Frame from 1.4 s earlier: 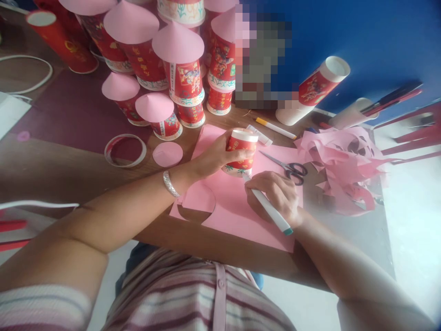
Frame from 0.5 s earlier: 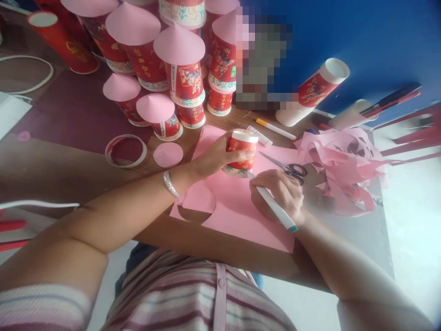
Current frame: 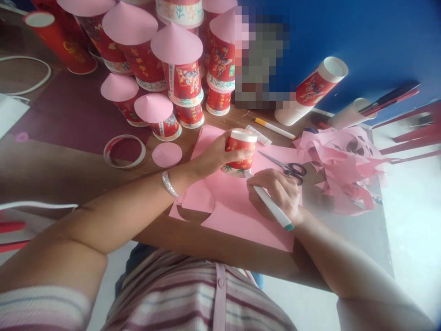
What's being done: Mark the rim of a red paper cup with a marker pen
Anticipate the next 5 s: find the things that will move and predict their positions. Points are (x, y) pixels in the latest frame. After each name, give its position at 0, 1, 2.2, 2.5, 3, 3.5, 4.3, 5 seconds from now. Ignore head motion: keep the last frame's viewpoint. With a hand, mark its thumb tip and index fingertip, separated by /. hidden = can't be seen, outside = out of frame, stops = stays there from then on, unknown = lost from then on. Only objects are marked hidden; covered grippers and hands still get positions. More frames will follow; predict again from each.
right hand: (252, 181)/(246, 186) (252, 181)/(245, 186) (253, 179)/(248, 186) (257, 179)/(250, 186) (253, 183)/(246, 191) (251, 183)/(247, 192) (252, 187)/(246, 194) (248, 188)/(243, 196)

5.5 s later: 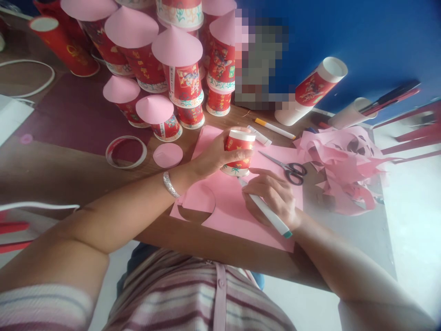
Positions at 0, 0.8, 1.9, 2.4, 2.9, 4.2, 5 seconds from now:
right hand: (248, 187)/(243, 198) (252, 182)/(247, 188) (250, 185)/(245, 193) (250, 184)/(246, 192) (248, 185)/(244, 192) stops

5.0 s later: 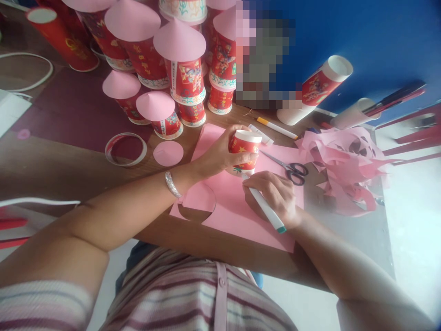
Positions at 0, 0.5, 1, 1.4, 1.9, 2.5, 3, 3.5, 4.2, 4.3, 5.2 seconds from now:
left hand: (260, 157)/(249, 134) (260, 157)/(248, 134) (260, 157)/(249, 134) (260, 158)/(248, 133) (261, 158)/(248, 134) (264, 160)/(248, 137) (263, 160)/(247, 136) (256, 146)/(251, 131) (257, 154)/(253, 134) stops

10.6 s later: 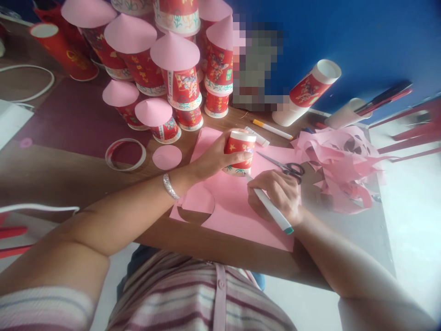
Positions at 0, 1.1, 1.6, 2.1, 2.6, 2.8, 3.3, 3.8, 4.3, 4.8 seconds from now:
right hand: (255, 183)/(247, 189) (252, 182)/(246, 189) (250, 180)/(244, 186) (252, 182)/(247, 189) (249, 181)/(245, 189) (250, 180)/(244, 187) (251, 178)/(245, 185) (250, 182)/(245, 190) (249, 181)/(244, 188) (246, 187)/(241, 195)

